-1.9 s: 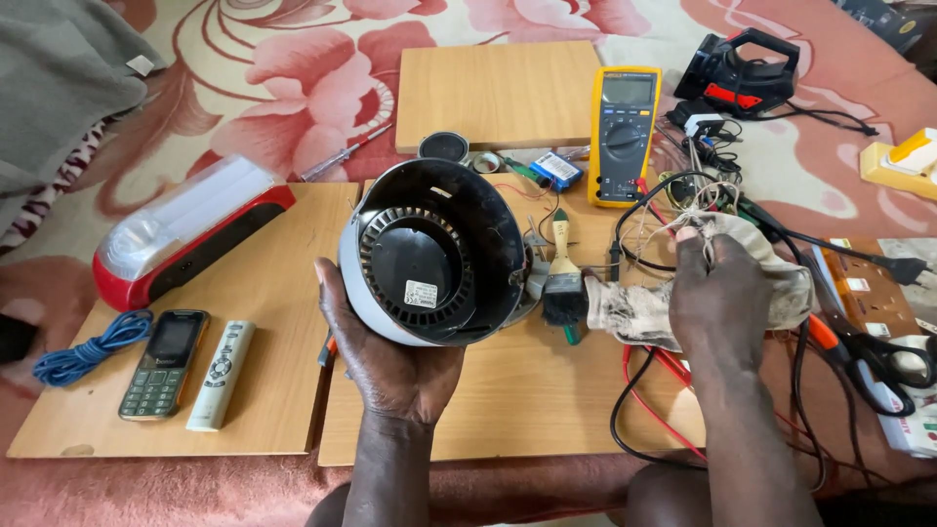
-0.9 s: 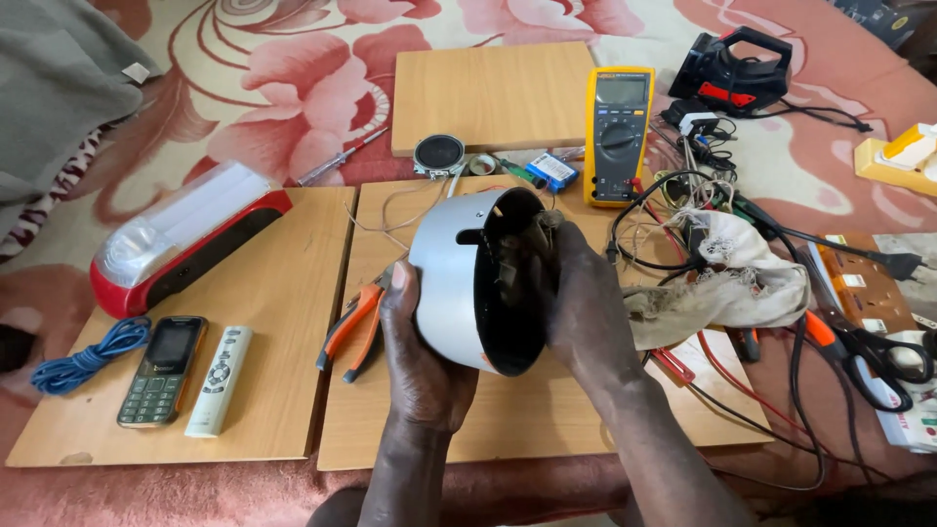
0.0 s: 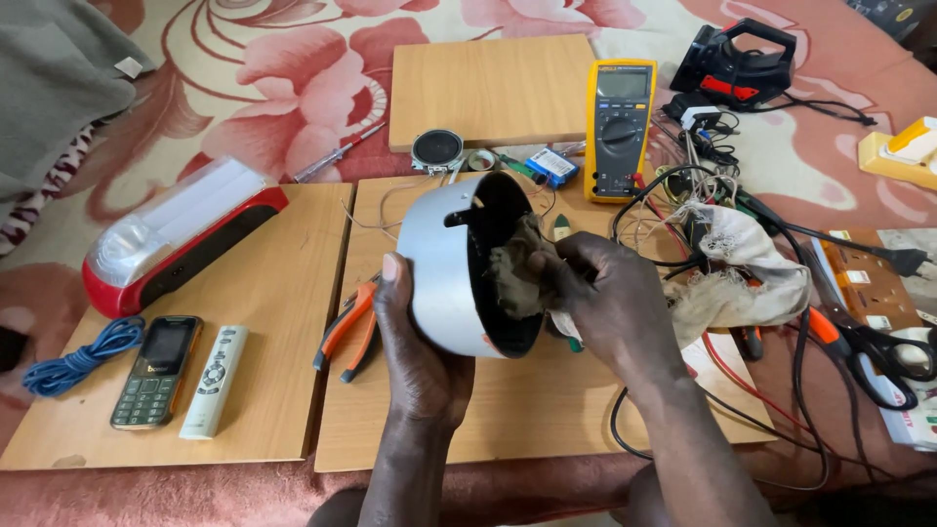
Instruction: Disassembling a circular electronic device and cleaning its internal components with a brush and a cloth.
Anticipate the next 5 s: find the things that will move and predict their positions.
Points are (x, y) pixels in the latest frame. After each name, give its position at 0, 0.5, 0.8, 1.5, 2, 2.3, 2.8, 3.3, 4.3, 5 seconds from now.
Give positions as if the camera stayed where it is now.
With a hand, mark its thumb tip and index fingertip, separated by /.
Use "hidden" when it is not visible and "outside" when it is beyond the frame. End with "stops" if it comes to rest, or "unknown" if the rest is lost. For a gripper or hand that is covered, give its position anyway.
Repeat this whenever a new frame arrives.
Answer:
round silver and black housing: (466, 266) (514, 291) (524, 289) (481, 271) (477, 266) (492, 254) (481, 281) (485, 281) (472, 275) (477, 275)
dirty beige cleaning rag: (521, 272) (569, 251) (585, 236) (571, 252) (566, 183) (526, 254) (536, 252) (521, 272) (508, 282) (511, 268)
left hand: (382, 242)/(452, 223) (466, 265)/(496, 249) (470, 276)/(503, 246) (386, 259)/(461, 224) (371, 254)/(461, 231) (376, 269)/(474, 213) (422, 280)/(475, 242) (420, 272)/(479, 241) (406, 279)/(458, 239) (409, 271)/(455, 238)
right hand: (545, 253)/(540, 258) (538, 224)/(561, 168) (552, 231)/(558, 222) (585, 202)/(583, 218) (568, 198)/(562, 167) (545, 232)/(553, 218) (538, 249)/(537, 249) (498, 269)/(517, 247) (507, 272)/(522, 276) (529, 254)/(524, 253)

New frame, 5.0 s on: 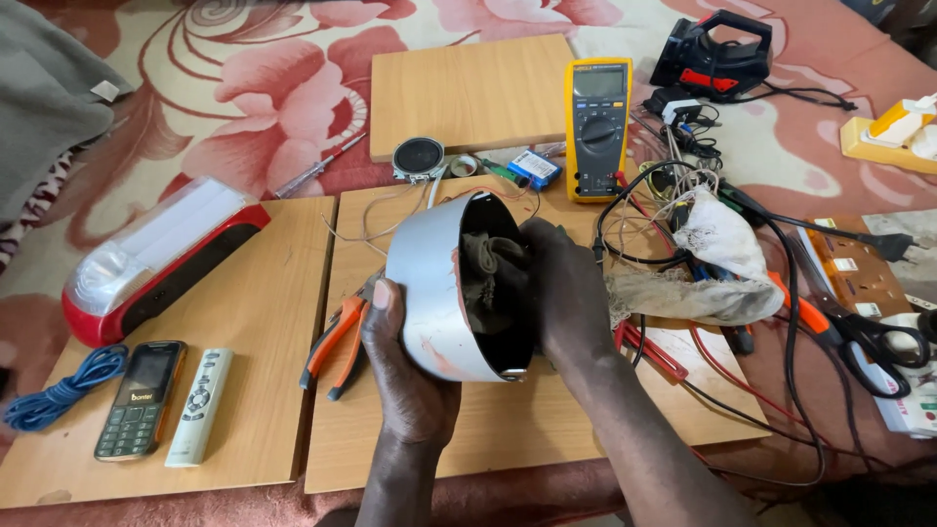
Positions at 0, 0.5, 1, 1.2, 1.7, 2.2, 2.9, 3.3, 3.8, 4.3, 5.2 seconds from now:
round silver and black housing: (454, 287) (450, 286) (444, 288) (464, 303) (451, 272) (455, 272) (451, 292) (435, 267) (468, 275) (448, 277) (415, 269)
dirty beige cleaning rag: (492, 275) (490, 292) (493, 263) (503, 268) (494, 280) (501, 280) (489, 295) (480, 287) (499, 294) (484, 293) (630, 261)
left hand: (382, 287)/(430, 249) (379, 297)/(432, 252) (358, 280)/(425, 239) (384, 272)/(458, 240) (413, 292)/(434, 237) (396, 295)/(449, 243) (385, 270)/(438, 241) (357, 272)/(420, 230) (396, 276)/(447, 238) (359, 266)/(435, 232) (304, 282)/(372, 224)
right hand: (510, 261)/(505, 260) (463, 274)/(464, 263) (508, 253)/(508, 222) (514, 235)/(507, 252) (506, 249)/(508, 205) (497, 265)/(508, 253) (509, 246)/(499, 231) (501, 270)/(503, 245) (519, 247)/(527, 222) (522, 262)/(504, 184) (660, 189)/(645, 179)

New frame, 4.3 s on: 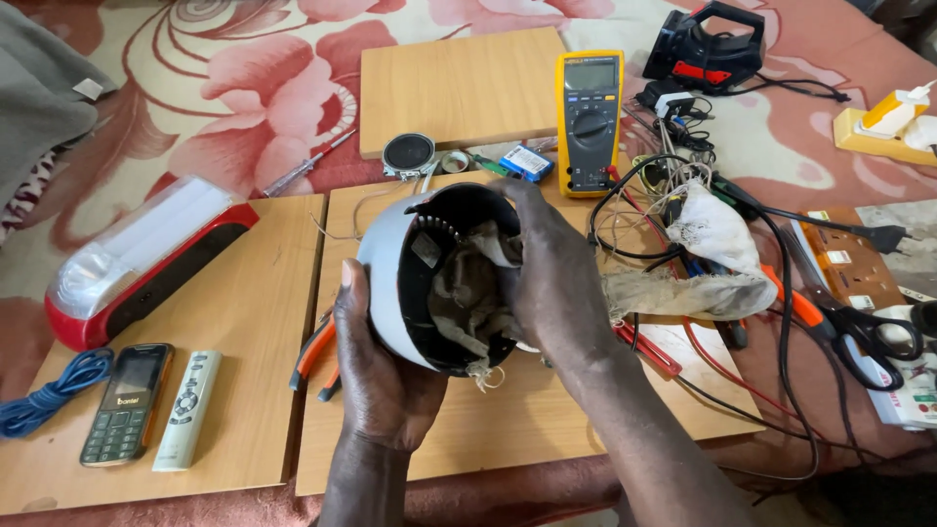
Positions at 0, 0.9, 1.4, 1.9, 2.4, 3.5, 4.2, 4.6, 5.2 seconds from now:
round silver and black housing: (436, 278) (402, 270) (425, 284) (453, 290) (439, 287) (456, 303) (433, 274) (411, 276) (450, 294)
dirty beige cleaning rag: (474, 293) (621, 259) (458, 254) (502, 246) (487, 260) (478, 265) (493, 270) (512, 262) (487, 266)
left hand: (343, 269)/(423, 231) (285, 286)/(358, 225) (338, 275)/(413, 230) (394, 295)/(438, 245) (365, 282)/(419, 247) (371, 263)/(430, 244) (384, 301)/(426, 241) (306, 283)/(368, 226) (380, 279)/(432, 240)
right hand: (512, 261)/(493, 182) (650, 186)/(635, 176) (481, 240)/(470, 217) (507, 215)/(479, 227) (498, 274)/(488, 262) (513, 249)/(514, 248) (498, 275)/(500, 269) (528, 236)/(502, 241) (497, 264)/(497, 262)

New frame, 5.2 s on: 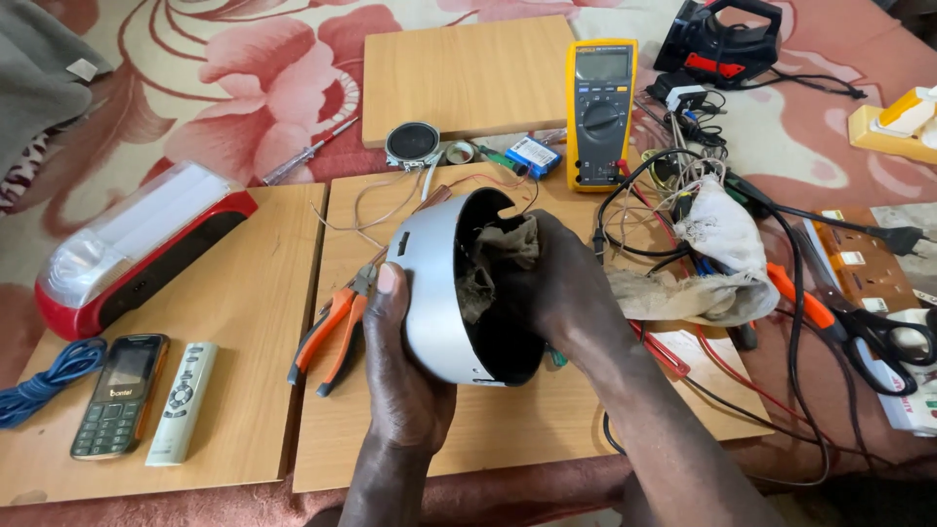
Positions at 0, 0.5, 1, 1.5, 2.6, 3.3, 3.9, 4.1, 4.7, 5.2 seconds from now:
round silver and black housing: (457, 290) (427, 285) (424, 271) (478, 295) (481, 299) (453, 284) (467, 296) (471, 296) (456, 286) (491, 291)
dirty beige cleaning rag: (495, 261) (474, 265) (633, 223) (499, 252) (506, 252) (501, 268) (515, 253) (507, 260) (509, 263) (535, 243)
left hand: (385, 273)/(439, 232) (332, 264)/(389, 225) (304, 258)/(376, 223) (385, 270)/(462, 235) (405, 264)/(459, 242) (407, 296)/(447, 249) (369, 261)/(441, 222) (387, 264)/(443, 236) (357, 252)/(439, 215) (434, 279)/(486, 252)
right hand: (505, 259)/(504, 257) (511, 257)/(497, 219) (690, 187)/(683, 160) (522, 246)/(532, 254) (531, 243)/(526, 240) (503, 275)/(506, 269) (519, 265)/(513, 227) (521, 257)/(528, 249) (529, 273)/(517, 254) (508, 247)/(540, 243)

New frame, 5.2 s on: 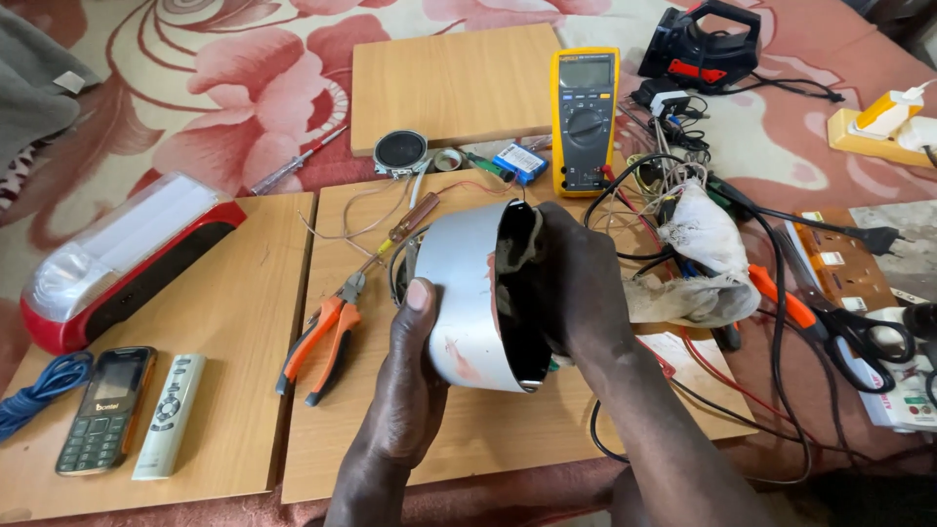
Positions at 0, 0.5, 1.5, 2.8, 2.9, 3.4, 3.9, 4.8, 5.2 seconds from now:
round silver and black housing: (476, 297) (455, 296) (449, 297) (438, 295) (449, 299) (451, 300) (444, 286) (474, 298) (450, 290)
dirty beige cleaning rag: (520, 249) (519, 271) (488, 275) (524, 306) (520, 302) (536, 309) (592, 264) (515, 249) (499, 250)
left hand: (419, 286)/(471, 258) (366, 263)/(437, 230) (396, 272)/(448, 255) (355, 266)/(424, 225) (378, 268)/(424, 233) (368, 274)/(398, 263) (332, 265)/(405, 232) (431, 296)/(459, 254) (384, 285)/(434, 246)
right hand: (493, 253)/(525, 249) (502, 238)/(511, 232) (479, 279)/(498, 226) (514, 301)/(491, 241) (504, 301)/(492, 242) (539, 303)/(510, 243) (614, 216)/(623, 216) (502, 285)/(515, 267) (500, 288)/(507, 257)

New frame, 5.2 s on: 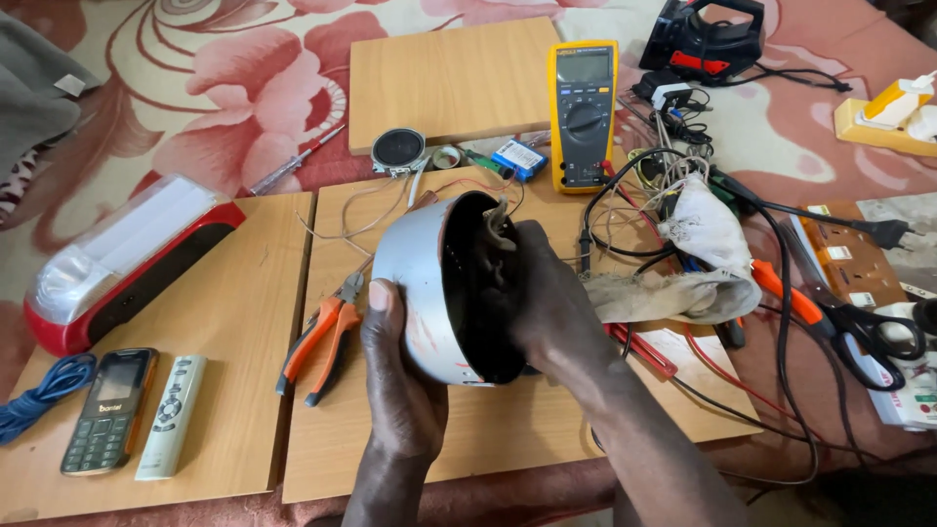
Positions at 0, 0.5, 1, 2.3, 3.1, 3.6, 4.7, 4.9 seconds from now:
round silver and black housing: (444, 290) (441, 284) (466, 297) (455, 266) (485, 248) (499, 251) (442, 234) (440, 230)
dirty beige cleaning rag: (495, 249) (549, 288) (504, 254) (570, 242) (541, 193) (544, 212) (568, 244) (611, 247)
left hand: (376, 287)/(428, 246) (333, 275)/(413, 229) (385, 271)/(451, 241) (346, 261)/(414, 224) (419, 221)/(468, 196) (440, 227)/(492, 207) (363, 231)/(416, 194) (321, 217)/(395, 189)
right hand: (495, 287)/(503, 255) (552, 241)/(546, 237) (510, 263)/(512, 260) (601, 189)/(591, 181) (519, 181)/(561, 163) (514, 235)/(526, 186) (579, 197)/(569, 156) (647, 179)/(684, 162)

